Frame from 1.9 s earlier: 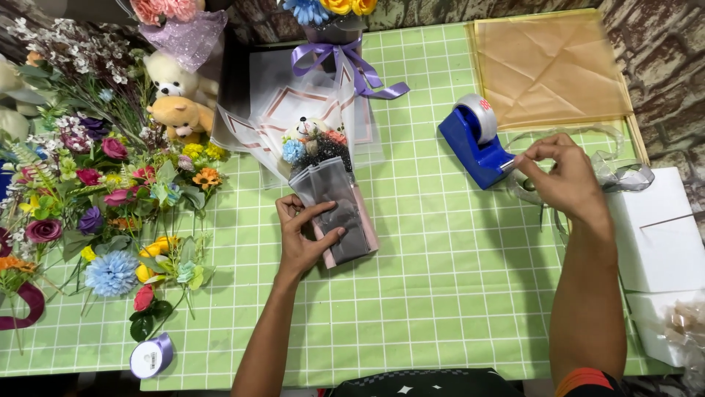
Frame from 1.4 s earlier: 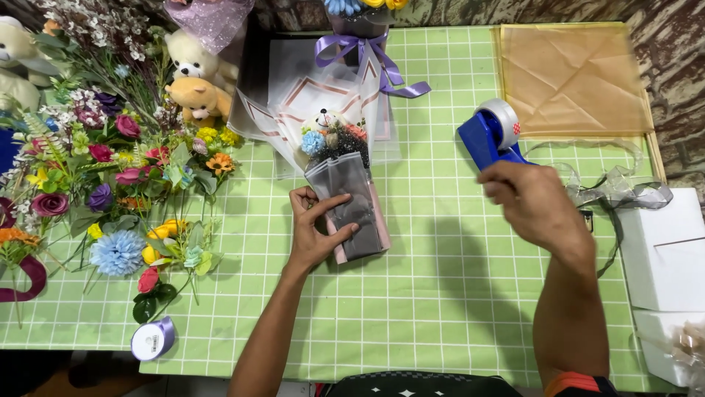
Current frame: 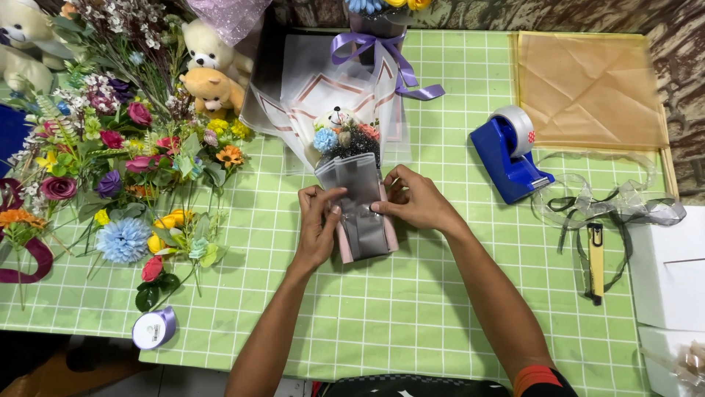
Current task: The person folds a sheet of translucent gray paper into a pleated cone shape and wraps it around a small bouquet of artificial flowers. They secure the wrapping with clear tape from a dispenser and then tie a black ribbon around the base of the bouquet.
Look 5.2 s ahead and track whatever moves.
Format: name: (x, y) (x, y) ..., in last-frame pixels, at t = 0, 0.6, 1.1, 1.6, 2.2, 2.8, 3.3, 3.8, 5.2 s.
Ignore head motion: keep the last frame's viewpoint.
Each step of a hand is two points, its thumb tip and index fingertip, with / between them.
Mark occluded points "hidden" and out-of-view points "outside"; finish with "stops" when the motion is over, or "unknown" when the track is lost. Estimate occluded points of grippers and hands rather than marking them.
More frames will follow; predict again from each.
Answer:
wrapped teddy bear bouquet: (349, 168) (362, 168) (365, 167) (391, 160) (397, 158) stops
left hand: (335, 206)/(344, 189) (346, 213)/(336, 194) (342, 204)/(338, 193) (377, 205)/(364, 185) (377, 205)/(366, 185) (402, 208)/(364, 166) (394, 197)/(390, 178) (387, 184)/(365, 163) (411, 204)/(396, 186)
right hand: (374, 209)/(387, 186) (387, 208)/(393, 181) (386, 206)/(392, 177) (408, 190)/(422, 168) (414, 190)/(432, 162) (415, 175)/(435, 163) (419, 177)/(417, 165) (414, 174)/(421, 175) (416, 180)/(422, 173)

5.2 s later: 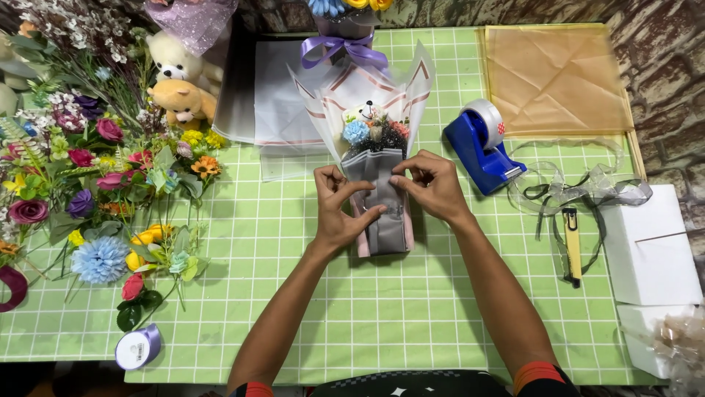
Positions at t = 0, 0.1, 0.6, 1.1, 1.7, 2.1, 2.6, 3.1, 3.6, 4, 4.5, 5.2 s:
black sheer ribbon: (562, 202) (562, 202) (562, 202) (562, 202) (562, 202) (562, 202) (562, 202) (562, 202) (562, 202) (567, 190) outside (446, 169)
white sheer ribbon: (584, 186) (584, 186) (584, 186) (584, 186) (584, 186) (584, 186) (571, 185) (600, 159) (648, 99) (574, 128) stops
left hand: (386, 202)/(371, 185) (384, 206)/(371, 187) (375, 202)/(343, 163) (369, 193)/(345, 176) (379, 207)/(342, 177) (374, 206)/(347, 180) (377, 207)/(347, 184) (376, 206)/(348, 183) (376, 204)/(353, 182) (376, 205)/(353, 183) (375, 201)/(356, 189) (354, 218)/(369, 222)
right hand: (390, 177)/(395, 170) (392, 183)/(391, 170) (395, 187)/(400, 162) (395, 189)/(407, 172) (523, 119)/(528, 118) (621, 158)/(619, 152) (596, 183)/(590, 179) (615, 151)/(615, 146) outside (562, 188)/(554, 173) outside (600, 56)/(602, 64)

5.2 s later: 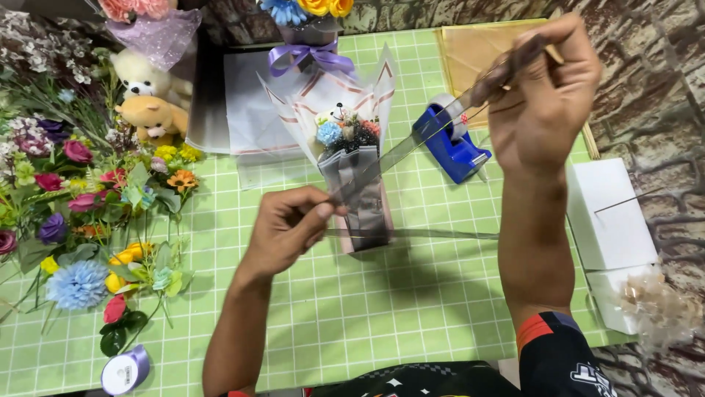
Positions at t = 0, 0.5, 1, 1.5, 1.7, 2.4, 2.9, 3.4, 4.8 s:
black sheer ribbon: (402, 149) (387, 164) (404, 178) (352, 220) (353, 209) (355, 207) (358, 208) (368, 253) (392, 214)
left hand: (328, 208)/(343, 211) (228, 217)/(235, 227) (321, 216)/(325, 224) (286, 226)/(288, 238) (285, 218)/(285, 229) (303, 205)/(304, 198) (334, 211)/(325, 218) (336, 264)/(334, 258) (302, 231)/(295, 243)
right hand: (526, 40)/(529, 47) (638, 111)/(649, 81) (349, 200)/(331, 196) (411, 211)/(413, 218) (419, 199)/(421, 203) (413, 191)/(405, 177) (384, 203)/(386, 201) (405, 247)/(402, 243) (421, 208)/(424, 214)

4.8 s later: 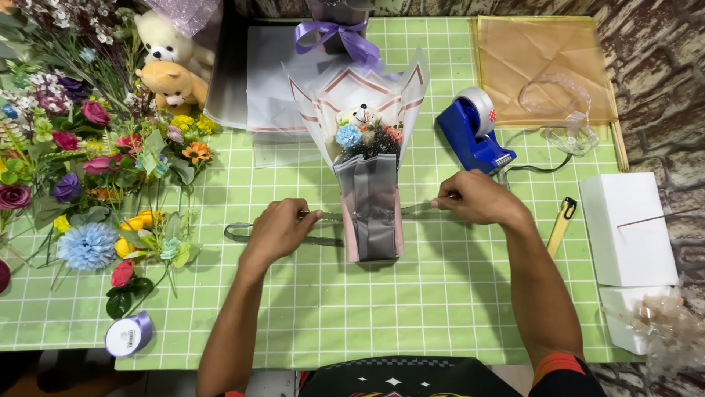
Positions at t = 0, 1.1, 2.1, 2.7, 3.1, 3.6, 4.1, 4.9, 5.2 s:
black sheer ribbon: (410, 208) (413, 212) (423, 211) (379, 168) (383, 192) (381, 180) (393, 177) (380, 207) (378, 205)
left hand: (316, 216)/(307, 228) (113, 200)/(135, 225) (87, 195)/(120, 210) (329, 94)/(378, 112) (356, 126)/(388, 170) (384, 175)/(392, 181) (349, 175)/(357, 184) (259, 218)/(260, 200) (348, 212)/(344, 194)
right hand: (440, 205)/(442, 211) (598, 152)/(627, 177) outside (360, 173)/(348, 169) (400, 179)/(387, 197) (393, 172)/(393, 176) (439, 160)/(434, 165) (534, 167)/(551, 130) (408, 218)/(408, 195)

